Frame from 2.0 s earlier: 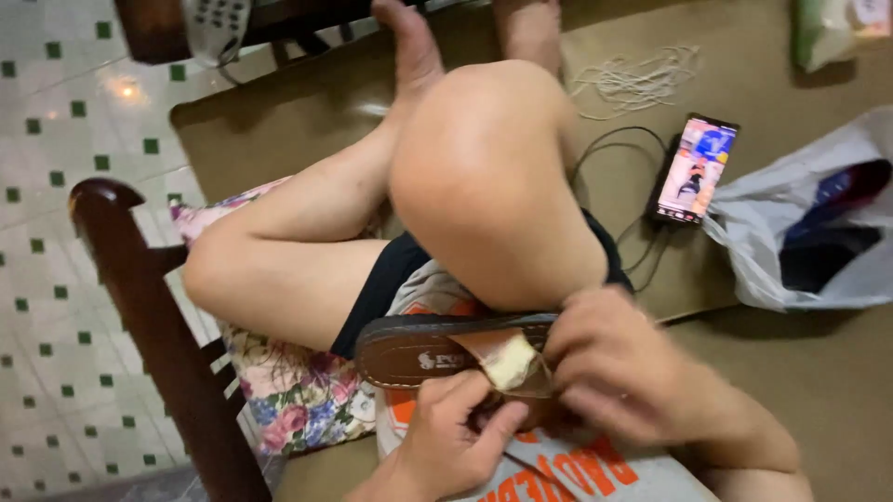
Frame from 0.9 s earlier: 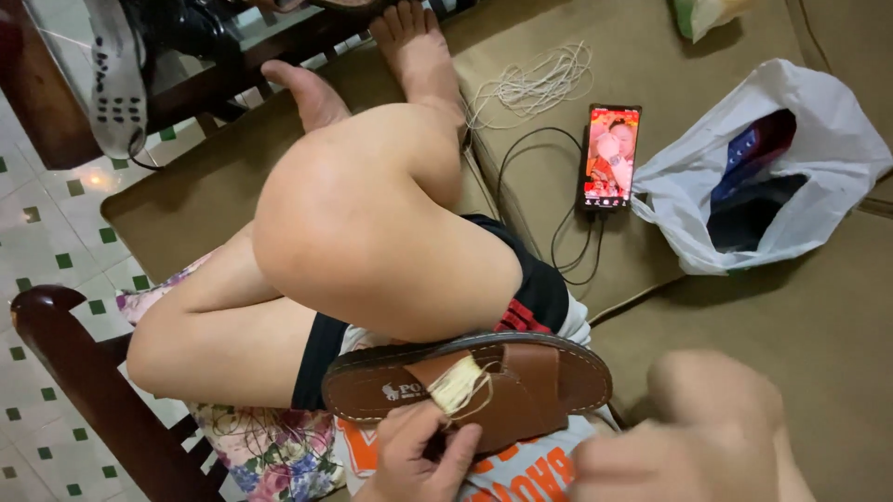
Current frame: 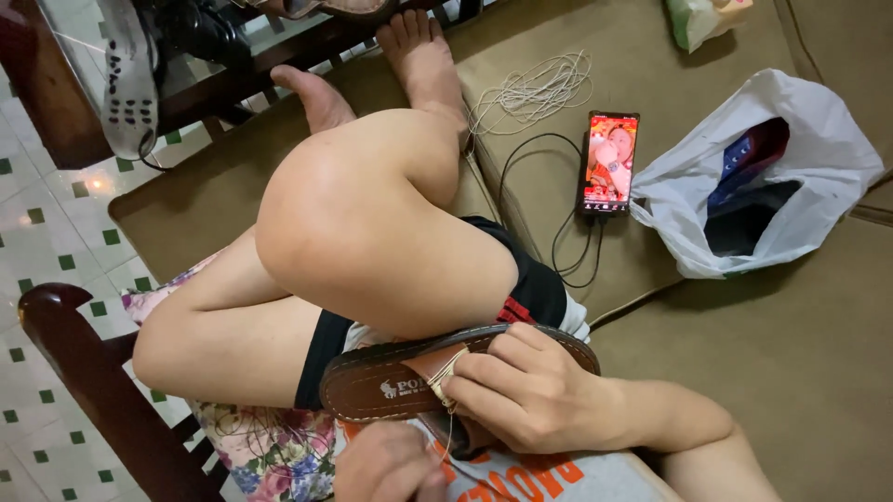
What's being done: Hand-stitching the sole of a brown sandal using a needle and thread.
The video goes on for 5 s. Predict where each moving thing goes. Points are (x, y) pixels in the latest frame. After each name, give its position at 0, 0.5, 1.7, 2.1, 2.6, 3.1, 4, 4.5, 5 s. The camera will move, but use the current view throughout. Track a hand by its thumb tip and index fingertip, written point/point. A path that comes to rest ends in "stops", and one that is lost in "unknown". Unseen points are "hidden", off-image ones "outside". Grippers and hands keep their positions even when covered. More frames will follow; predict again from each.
brown sandal: (453, 379) (469, 374) (476, 366) (476, 369) (475, 381) (481, 376) (472, 374) stops
cream stitching thread: (444, 382) (471, 383) (471, 375) (474, 377) (470, 382) (476, 377) (477, 381) (468, 387) (469, 387)
left hand: (441, 451)/(441, 455) (459, 425)/(467, 398) (463, 385)/(445, 404) (460, 398)/(457, 416) (468, 397)/(453, 433) (477, 399)/(462, 413) (476, 396)/(472, 395) (458, 404)/(455, 414) (456, 400)/(452, 404)
right hand: (465, 402)/(462, 385) (491, 436)/(480, 420) (488, 458)/(469, 438) (509, 459)/(490, 442) (657, 153)/(664, 142) (634, 160)/(649, 156) (497, 389)/(489, 376) (501, 421)/(479, 397) (514, 418)/(507, 415)

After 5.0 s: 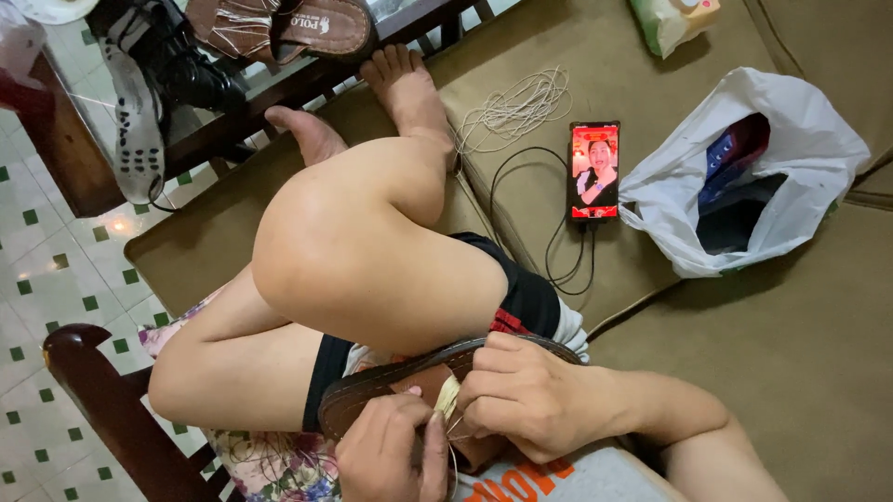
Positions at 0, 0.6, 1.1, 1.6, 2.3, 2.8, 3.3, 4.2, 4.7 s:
cream stitching thread: (446, 399) (444, 401) (421, 409) (417, 402) stops
left hand: (435, 413)/(434, 417) (444, 438)/(440, 442) (431, 452)/(400, 467) (413, 424)/(387, 452) (416, 409)/(394, 445) (409, 411)/(388, 445) (407, 411)/(386, 444) (405, 409)/(384, 440) (408, 408)/(392, 441)
right hand: (484, 426)/(483, 424) (482, 414)/(480, 419) (460, 433)/(463, 424) (503, 375)/(490, 380) (605, 193)/(609, 158) (623, 188)/(628, 154) (612, 198)/(609, 164) (628, 197)/(626, 162) (629, 180)/(634, 139)

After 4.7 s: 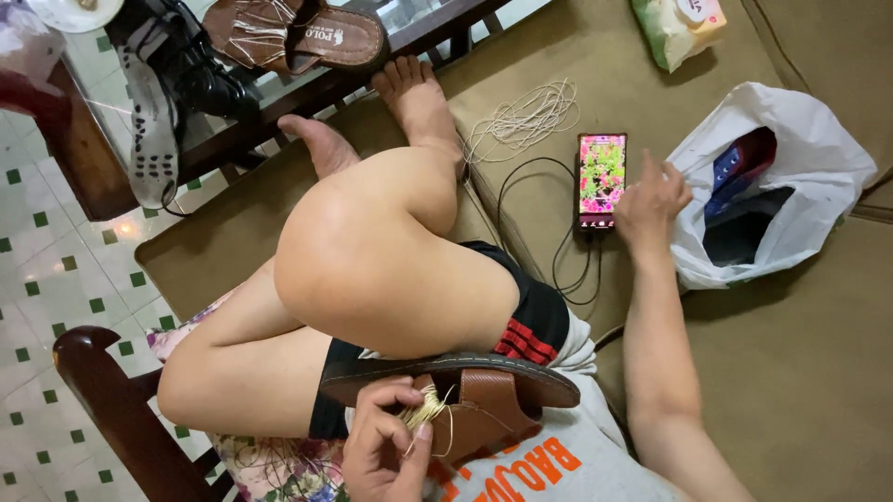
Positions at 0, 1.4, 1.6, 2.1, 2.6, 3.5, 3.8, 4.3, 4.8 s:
brown sandal: (458, 399) (458, 403) (460, 401) (463, 405) (449, 403) (421, 406) (411, 400) (417, 403) (402, 395)
cream stitching thread: (427, 409) (426, 412) (427, 411) (439, 405) (439, 403) (422, 414) (421, 404) (424, 403) (442, 382)
left hand: (422, 420)/(407, 453) (439, 422)/(417, 395) (439, 422)/(417, 395) (449, 417)/(443, 407) (429, 409)/(432, 408) (397, 432)/(396, 436) (398, 419)/(391, 420) (360, 432)/(378, 425) (440, 433)/(444, 396)
right hand: (638, 193)/(643, 153) (654, 192)/(660, 156) (685, 181)/(703, 147) (665, 190)/(655, 171) (457, 424)/(453, 393) (458, 390)/(449, 379) (479, 392)/(447, 375) (453, 393)/(459, 389) (470, 420)/(456, 368)

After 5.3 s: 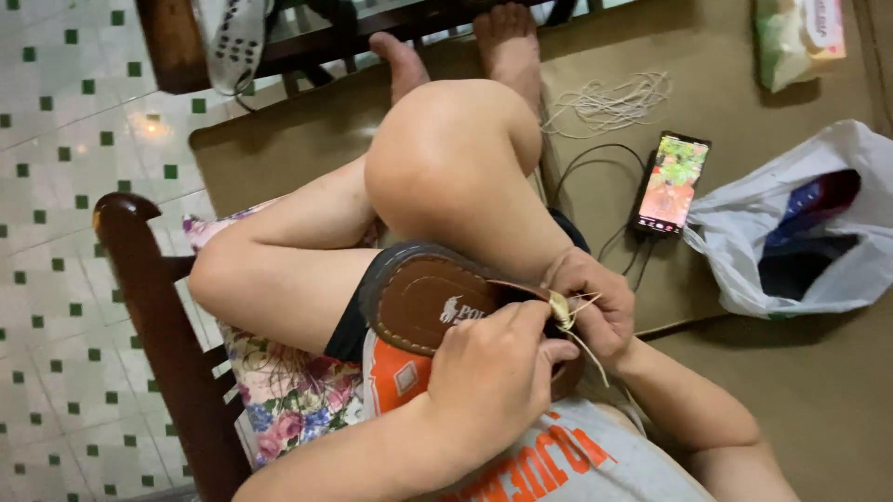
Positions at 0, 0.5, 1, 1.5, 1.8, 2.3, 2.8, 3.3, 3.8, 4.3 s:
brown sandal: (481, 307) (484, 318) (483, 324) (479, 338) (479, 327) (496, 337) (503, 340) (502, 343) (505, 352) (508, 348)
cream stitching thread: (561, 311) (559, 310) (563, 312) (549, 322) (522, 331) (494, 337) (502, 338) (471, 331) (486, 341) (496, 337)
left hand: (567, 344)/(544, 334) (549, 328)/(544, 332) (489, 309)/(475, 337) (439, 384)/(452, 364) (529, 393)/(500, 323) (501, 371)/(512, 323) (506, 369)/(511, 318) (493, 365)/(487, 326) (504, 372)/(502, 332) (509, 370)/(502, 329)
right hand: (573, 296)/(554, 304) (572, 289)/(552, 303) (573, 296)/(551, 305) (575, 300)/(551, 300) (591, 307)/(561, 301) (556, 328)/(530, 317) (553, 333)/(555, 339) (550, 311)/(532, 301) (517, 325)/(507, 319) (558, 334)/(563, 337)

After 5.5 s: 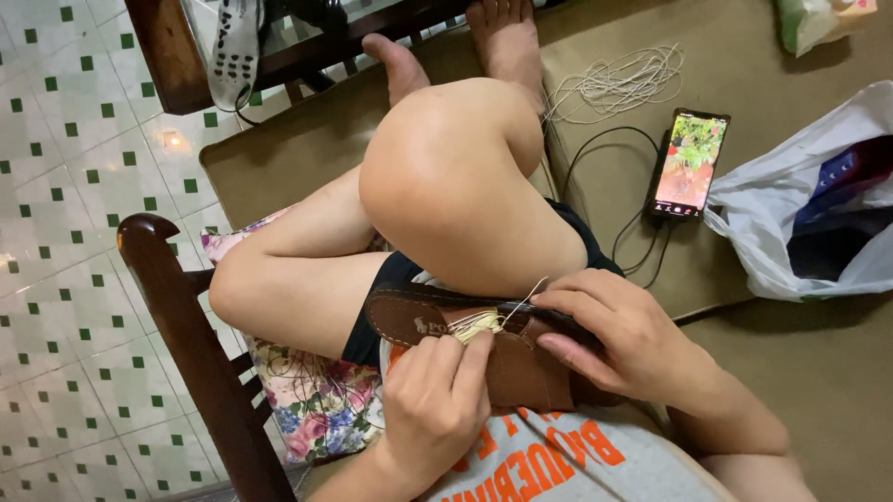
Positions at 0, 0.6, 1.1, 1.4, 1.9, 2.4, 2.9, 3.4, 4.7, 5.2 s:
cream stitching thread: (476, 328) (481, 330) (483, 331) (486, 339) (490, 345) (489, 343) (568, 308) (558, 307) (500, 338) (496, 345)
left hand: (468, 350)/(483, 334) (484, 365)/(478, 369) (468, 339)/(468, 330) (466, 360)/(471, 367) (482, 385)/(487, 379) (460, 370)/(459, 353) (465, 447)/(483, 439) (410, 460)/(407, 450) (513, 385)/(487, 305) (513, 369)/(493, 304)
right hand: (543, 338)/(536, 301) (544, 335)/(538, 297) (541, 335)/(535, 297) (543, 336)/(537, 300) (512, 343)/(499, 319) (519, 329)/(528, 332) (587, 286)/(589, 288) (582, 290)/(586, 282) (576, 278)/(554, 265) (532, 326)/(517, 319)

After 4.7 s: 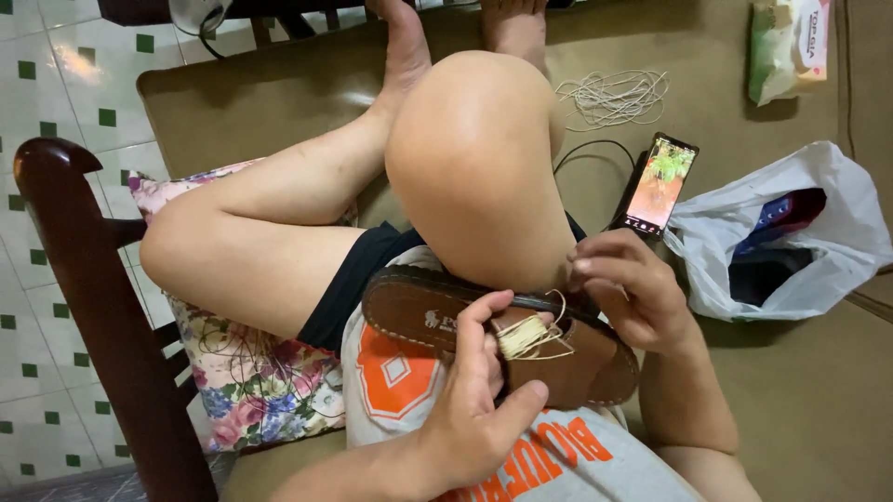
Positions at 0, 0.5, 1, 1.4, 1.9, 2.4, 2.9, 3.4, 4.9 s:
brown sandal: (509, 340) (522, 346) (531, 348) (534, 351) (540, 349) (514, 344) (521, 344) (528, 348) (535, 352)
cream stitching thread: (526, 336) (517, 343) (527, 339) (544, 342) (543, 342) (514, 336) (517, 337) (521, 342) (526, 341)
left hand: (539, 386)/(512, 300) (532, 369)/(513, 299) (534, 364)/(519, 302) (541, 365)/(524, 303) (510, 433)/(523, 416) (441, 370)/(441, 351) (533, 370)/(544, 324) (552, 382)/(537, 361) (515, 491)/(527, 454)
right hand: (601, 283)/(581, 266) (562, 327)/(544, 318) (607, 312)/(577, 280) (688, 367)/(671, 382) outside/(645, 498) (586, 320)/(583, 315) (576, 327)/(557, 312) (557, 328)/(560, 331) (666, 477)/(608, 482)

